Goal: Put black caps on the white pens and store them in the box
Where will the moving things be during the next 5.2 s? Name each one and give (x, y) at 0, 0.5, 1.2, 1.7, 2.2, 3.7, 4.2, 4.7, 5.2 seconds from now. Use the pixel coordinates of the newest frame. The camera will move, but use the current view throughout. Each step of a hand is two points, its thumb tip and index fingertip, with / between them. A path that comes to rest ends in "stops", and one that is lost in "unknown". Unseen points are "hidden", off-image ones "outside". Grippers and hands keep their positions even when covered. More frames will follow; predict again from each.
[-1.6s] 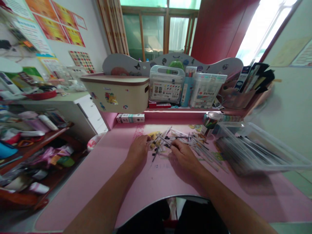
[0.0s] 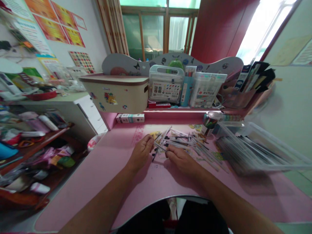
white pen: (160, 146) (162, 150) (212, 118) (267, 138) (246, 141) hidden hidden hidden hidden
white pen: hidden hidden hidden hidden hidden hidden hidden (155, 137) (133, 132)
thin black pen refill: hidden hidden hidden hidden hidden (154, 159) (154, 159) (155, 154) (156, 149)
left hand: (154, 139)/(154, 146) (157, 142)/(157, 148) (153, 139)/(149, 130) (153, 139)/(151, 130) (154, 140)/(151, 131) (146, 139)/(148, 138) (147, 140)/(151, 139) (156, 145)/(156, 133) (137, 130)/(138, 134)
right hand: (167, 159)/(167, 161) (167, 156)/(172, 161) (217, 132)/(212, 131) (252, 138)/(245, 136) (251, 144)/(239, 140) (169, 145)/(163, 143) (164, 149)/(161, 143) (164, 138)/(160, 138) (151, 163)/(153, 166)

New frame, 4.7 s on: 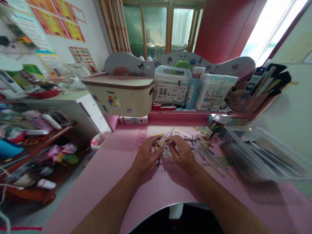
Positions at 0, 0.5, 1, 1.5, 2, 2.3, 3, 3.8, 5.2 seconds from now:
white pen: (160, 142) (137, 136) (145, 139) (149, 140) (151, 142) (153, 142) (145, 138) (152, 137) (154, 139)
thin black pen refill: (159, 158) (160, 153) (162, 148) (165, 141) (166, 142) hidden hidden hidden hidden
left hand: (161, 149)/(161, 137) (142, 134)/(143, 138) (144, 135)/(144, 138) (145, 138)/(147, 139) (150, 140)/(152, 139) (153, 142)/(154, 141) (143, 137)/(144, 135) (150, 136)/(151, 136) (155, 139)/(154, 138)
right hand: (169, 144)/(165, 143) (156, 168)/(158, 170) (168, 153)/(164, 154) (174, 141)/(174, 142) (175, 141)/(169, 139) (163, 146)/(168, 146) (161, 151)/(159, 152) unknown

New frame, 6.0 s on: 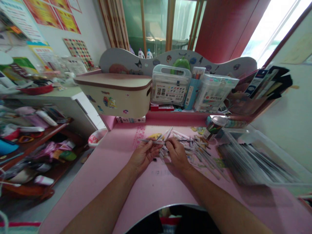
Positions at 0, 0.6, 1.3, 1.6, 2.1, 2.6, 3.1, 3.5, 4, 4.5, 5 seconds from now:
white pen: (154, 142) (153, 141) (153, 142) (153, 142) (154, 142) (153, 142) (153, 142) (144, 141) (149, 143) (164, 142) (164, 145)
left hand: (153, 142)/(153, 140) (153, 142)/(153, 140) (154, 142)/(153, 140) (154, 142)/(153, 140) (154, 142)/(153, 141) (154, 142)/(153, 140) (152, 142)/(152, 140) (145, 137)/(147, 141) (151, 141)/(154, 145) (163, 151)/(164, 154) (162, 151)/(163, 158)
right hand: (167, 143)/(166, 147) (168, 144)/(166, 148) (167, 144)/(164, 148) (168, 146)/(165, 147) (168, 146)/(165, 148) (168, 145)/(165, 148) (166, 145)/(164, 146) (170, 144)/(167, 144) (166, 150)/(166, 150) (172, 137)/(172, 133) (168, 142)/(168, 140)

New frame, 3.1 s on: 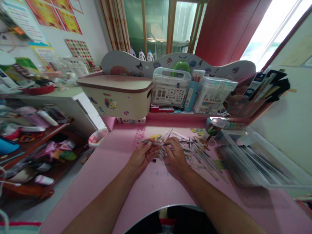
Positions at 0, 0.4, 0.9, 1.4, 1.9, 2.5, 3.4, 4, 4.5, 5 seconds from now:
white pen: (153, 143) (144, 142) (149, 144) (164, 144) (163, 146) (163, 150) (163, 150) (196, 135) (248, 155) hidden
left hand: (152, 143)/(152, 141) (145, 138)/(147, 142) (151, 142)/(154, 146) (163, 152)/(164, 155) (161, 152)/(163, 159) (163, 155)/(165, 158) (161, 156)/(164, 152) (152, 147)/(151, 136) (152, 147)/(151, 137) (152, 147)/(151, 139)
right hand: (166, 146)/(163, 147) (170, 145)/(166, 145) (166, 151)/(165, 151) (172, 139)/(172, 134) (168, 143)/(168, 141) (166, 143)/(168, 147) (164, 146)/(166, 149) (209, 146)/(205, 147) (254, 160)/(261, 169) unknown

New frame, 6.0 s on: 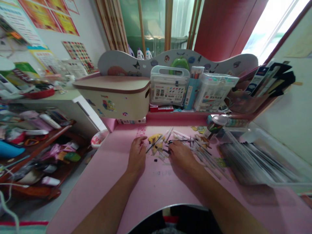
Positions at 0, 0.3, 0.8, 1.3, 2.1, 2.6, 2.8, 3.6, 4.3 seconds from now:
white pen: hidden hidden hidden hidden (161, 148) (147, 131) (140, 130) (143, 149) (151, 134)
left hand: (144, 144)/(146, 138) (146, 144)/(150, 142) (153, 148)/(156, 146) (155, 141)/(158, 142) (156, 146)/(158, 142) (155, 143)/(155, 142) (149, 139)/(148, 141) (145, 156)/(144, 156) (154, 140)/(155, 145)
right hand: (172, 153)/(169, 152) (176, 146)/(173, 147) (174, 147)/(171, 147) (172, 148)/(170, 148) (173, 148)/(170, 147) (173, 150)/(172, 152) (173, 153)/(172, 154) (172, 151)/(170, 152) (179, 137)/(178, 141)

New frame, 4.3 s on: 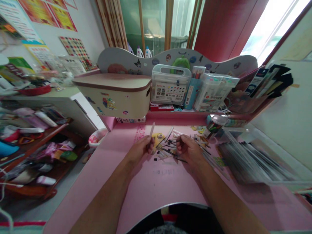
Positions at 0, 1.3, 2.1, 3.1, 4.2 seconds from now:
white pen: (151, 133) (145, 138) (145, 135) (155, 141) (154, 141)
small black pen cap: (156, 159) (156, 159) (155, 159) (167, 144) hidden
left hand: (155, 139)/(155, 144) (152, 139)/(150, 138) (144, 135)/(145, 134) (159, 140)/(158, 139) (160, 143)/(159, 141)
right hand: (180, 137)/(178, 140) (182, 138)/(175, 139) (155, 161)/(155, 161) (168, 147)/(168, 145) unknown

